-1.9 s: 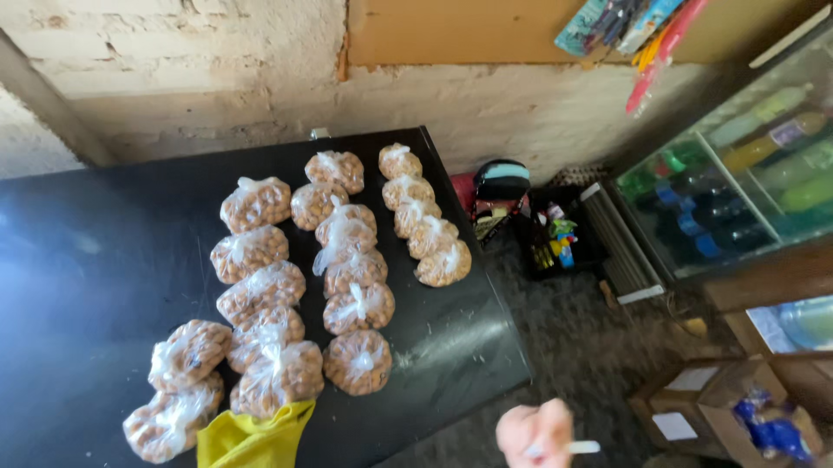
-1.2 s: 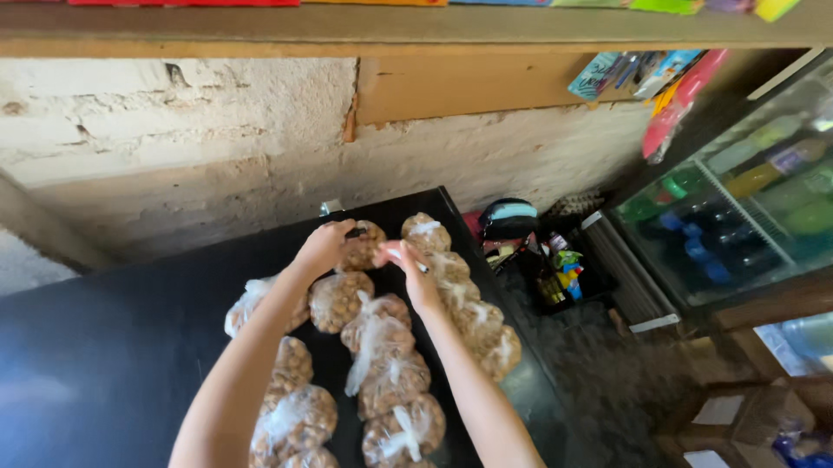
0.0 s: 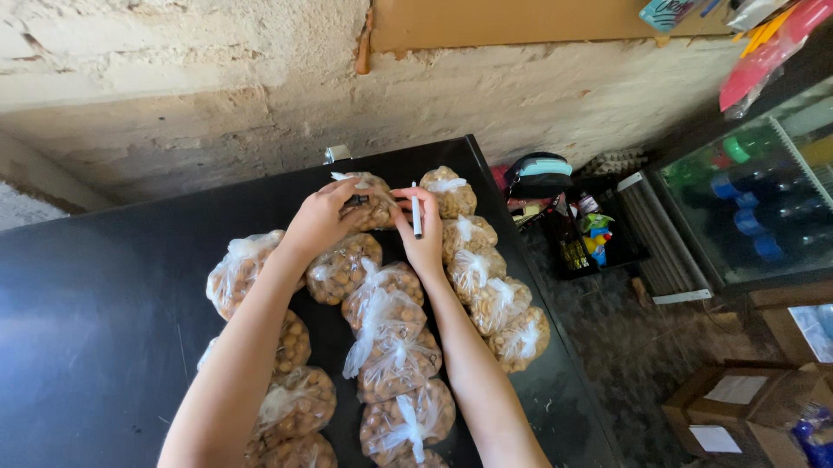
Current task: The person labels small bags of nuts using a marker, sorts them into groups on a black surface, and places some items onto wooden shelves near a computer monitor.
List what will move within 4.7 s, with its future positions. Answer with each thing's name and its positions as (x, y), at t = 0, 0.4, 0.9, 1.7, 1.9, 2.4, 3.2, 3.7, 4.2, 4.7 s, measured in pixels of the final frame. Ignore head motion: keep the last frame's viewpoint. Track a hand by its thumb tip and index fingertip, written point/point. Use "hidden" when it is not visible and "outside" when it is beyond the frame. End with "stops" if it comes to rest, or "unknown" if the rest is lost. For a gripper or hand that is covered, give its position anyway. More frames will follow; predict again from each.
white marker pen: (416, 212) (415, 211) (401, 200) (391, 206) (394, 212) (390, 211) (436, 215) (550, 352) outside outside
black marker cap: (357, 200) (358, 201) (353, 202) (351, 200) (350, 200) (352, 202) (344, 206) (328, 225) (517, 419) outside
knotted clear bag of nuts: (344, 268) (344, 268) (344, 268) (344, 268) (344, 268) (344, 268) (344, 268) (361, 244) outside outside
left hand: (366, 213)/(364, 194) (367, 222)/(358, 198) (369, 233)/(358, 197) (365, 233)/(352, 196) (364, 233)/(351, 197) (363, 233)/(353, 198) (356, 235)/(345, 203) (347, 245)/(337, 228) (500, 454)/(505, 429) outside
right hand: (394, 207)/(406, 191) (396, 207)/(404, 188) (381, 199)/(387, 196) (371, 205)/(380, 205) (373, 209)/(381, 212) (370, 209)/(378, 210) (423, 208)/(428, 206) (538, 346)/(541, 337) outside outside

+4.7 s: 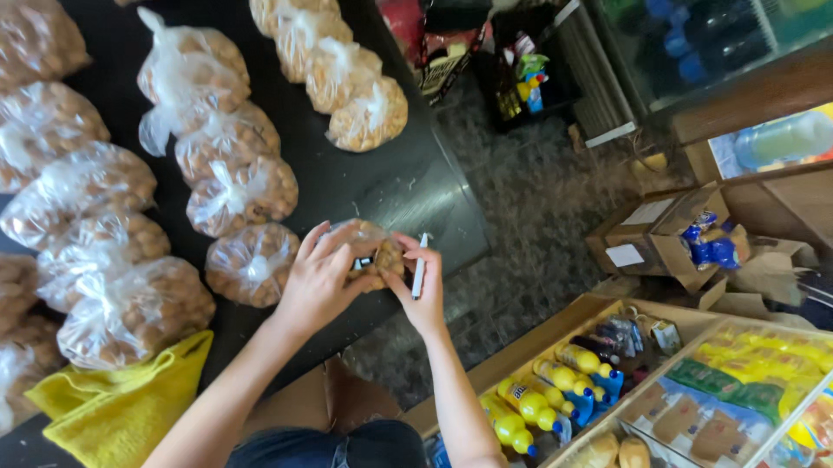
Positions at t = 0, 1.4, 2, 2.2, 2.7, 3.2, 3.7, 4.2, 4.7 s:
white marker pen: (420, 266) (416, 265) (404, 260) (408, 266) (398, 259) (402, 262) (398, 257) (425, 252) (448, 237)
black marker cap: (362, 263) (359, 251) (362, 250) (361, 249) (362, 249) (360, 249) (361, 250) (357, 245) (380, 198)
knotted clear bag of nuts: (368, 255) (369, 255) (370, 254) (370, 253) (371, 254) (370, 254) (372, 255) (374, 253) (348, 200)
left hand: (383, 279)/(361, 259) (371, 274)/(354, 248) (372, 280)/(353, 248) (371, 281)/(352, 248) (368, 281)/(353, 249) (368, 280)/(351, 248) (368, 282)/(353, 247) (362, 276)/(354, 240) (357, 199)/(360, 194)
right hand: (381, 271)/(406, 257) (403, 258)/(403, 264) (389, 254)/(396, 264) (389, 253)/(400, 267) (381, 253)/(387, 260) (383, 251)/(394, 265) (379, 249)/(388, 259) (416, 245)/(414, 248) (448, 232)/(445, 226)

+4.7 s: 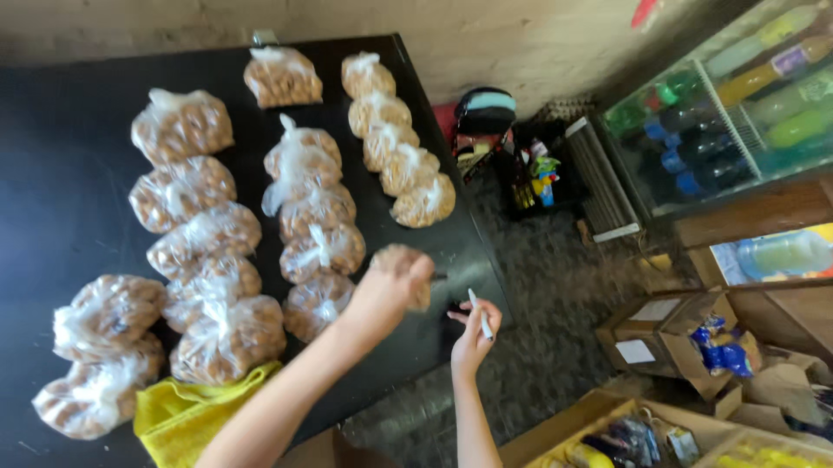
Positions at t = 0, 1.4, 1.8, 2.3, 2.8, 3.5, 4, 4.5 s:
white marker pen: (480, 316) (355, 187) (319, 168) (314, 193) (314, 190) (313, 194) (307, 189) (321, 185)
black marker cap: (436, 277) (245, 158) (249, 162) (257, 162) stops
knotted clear bag of nuts: (404, 276) (300, 113) stops
small clear bag of nuts: (305, 172) (302, 187) (297, 194) (304, 198) (302, 199) (300, 199) stops
left hand: (417, 276)/(421, 272) (294, 196)/(251, 176) (267, 184)/(256, 179) (288, 184)/(263, 179) (282, 178)/(262, 183) stops
right hand: (481, 311)/(478, 306) (344, 182)/(329, 171) (312, 167)/(307, 170) (299, 196)/(295, 195) (298, 191)/(297, 191) (295, 192)/(294, 195) (290, 189)/(287, 187) (311, 182)/(308, 186)

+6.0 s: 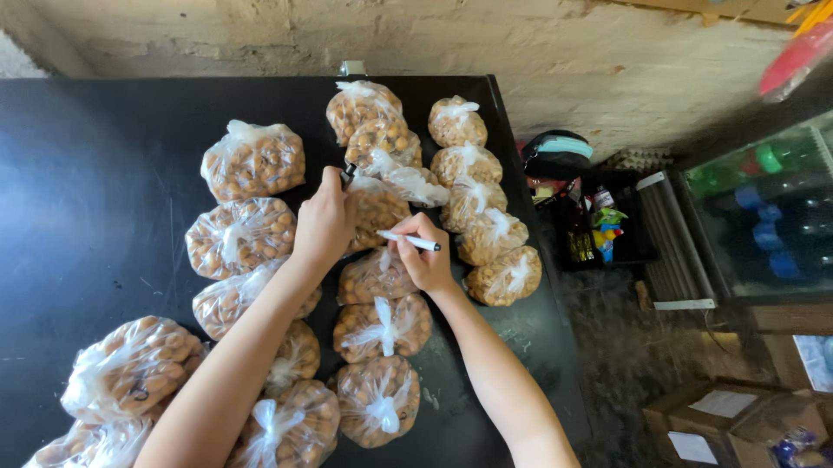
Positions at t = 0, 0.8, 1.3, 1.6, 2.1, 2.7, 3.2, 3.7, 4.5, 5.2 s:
white marker pen: (410, 241) (408, 245) (410, 246) (406, 242) (404, 240) (409, 241) (408, 242) (406, 238) (451, 234) (446, 236)
black marker cap: (345, 175) (356, 181) (360, 182) (362, 182) (361, 182) (362, 180) (361, 180) (361, 180) (351, 177) (337, 81)
knotted clear bag of nuts: (375, 212) (376, 216) (377, 217) (377, 217) (375, 217) (375, 215) (374, 214) (373, 215) (373, 213) (388, 121)
left hand: (355, 199)/(343, 179) (359, 202)/(350, 186) (362, 201)/(351, 187) (364, 202)/(352, 187) (363, 201)/(351, 188) (365, 200)/(352, 187) (364, 199)/(351, 186) (364, 198)/(351, 185) (359, 196)/(345, 181) (362, 99)/(338, 94)
right hand: (396, 238)/(393, 234) (393, 240)/(391, 240) (394, 238)/(391, 239) (392, 236)/(391, 236) (390, 233)/(388, 234) (395, 234)/(390, 231) (394, 234)/(393, 236) (391, 231)/(388, 232) (444, 225)/(439, 227) (439, 229)/(436, 230)

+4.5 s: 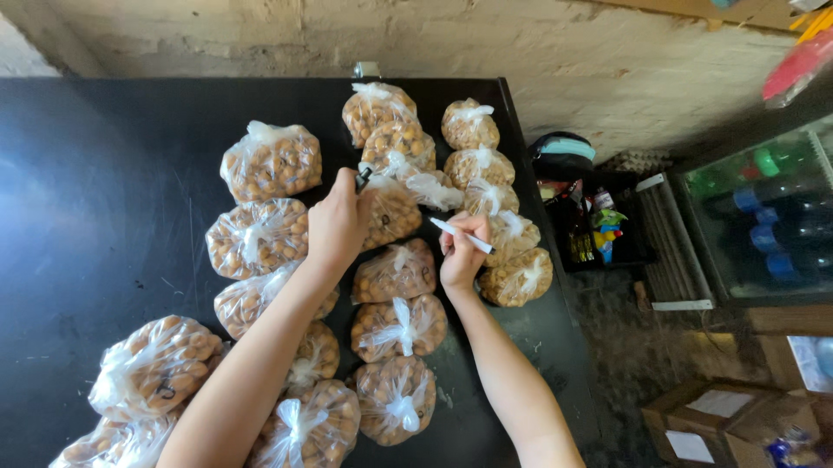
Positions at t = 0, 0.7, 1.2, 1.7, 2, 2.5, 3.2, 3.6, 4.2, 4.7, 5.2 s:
white marker pen: (462, 235) (457, 238) (467, 233) (462, 231) (471, 229) (485, 281) (444, 292) stops
black marker cap: (363, 178) (351, 82) (362, 122) (372, 159) (382, 203) (400, 277) (402, 262) (403, 259) stops
small clear bag of nuts: (432, 190) (432, 190) (432, 190) (403, 201) (381, 211) stops
knotted clear bag of nuts: (387, 214) (396, 121) (349, 144) stops
left hand: (370, 197)/(356, 182) (375, 101)/(352, 95) (375, 188)/(354, 161) (394, 191)/(372, 177) (415, 276)/(406, 250) (407, 293)/(403, 271) (409, 303)/(399, 257) (406, 302)/(393, 263) stops
right hand: (455, 226)/(450, 229) (450, 230)/(447, 231) (463, 225)/(457, 225) (458, 228)/(450, 232) (461, 224)/(454, 227) (481, 277)/(472, 275) (431, 285)/(424, 284) stops

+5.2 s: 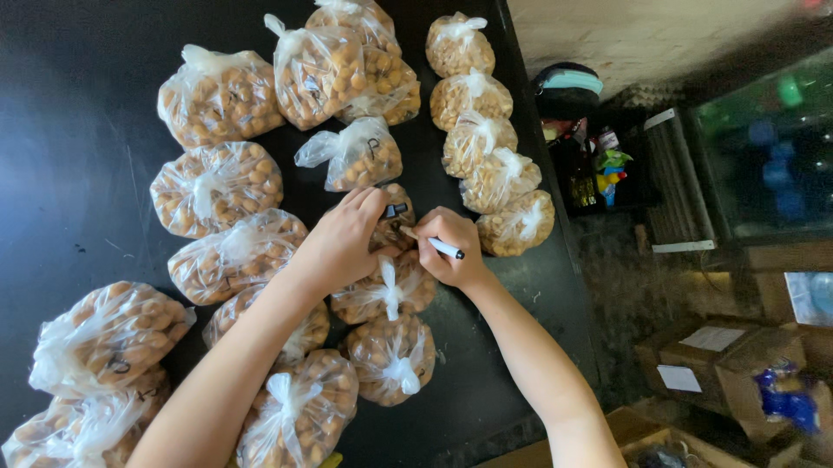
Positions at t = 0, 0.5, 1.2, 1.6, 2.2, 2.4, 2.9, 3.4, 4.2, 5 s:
white marker pen: (436, 243) (436, 241) (457, 240) (471, 240) (473, 309) (449, 330) (455, 308) (445, 304) stops
black marker cap: (396, 209) (397, 210) (391, 209) (395, 243) (412, 242) (407, 233) (396, 228) (399, 227) stops
knotted clear bag of nuts: (389, 220) (390, 220) (388, 220) (365, 212) stops
left hand: (395, 259)/(378, 218) (398, 259)/(378, 218) (392, 258)/(379, 214) (410, 321)/(404, 246) (396, 275)/(394, 243) (401, 273)/(397, 238) (398, 286)/(392, 224) (399, 270)/(393, 234) stops
right hand: (417, 236)/(414, 236) (419, 233)/(412, 231) (443, 235)/(433, 235) (462, 234)/(454, 232) (454, 308)/(445, 303) (438, 329)/(423, 325) (443, 311)/(432, 301) (428, 305)/(417, 294) (428, 300)/(418, 291) (432, 295)/(422, 289)

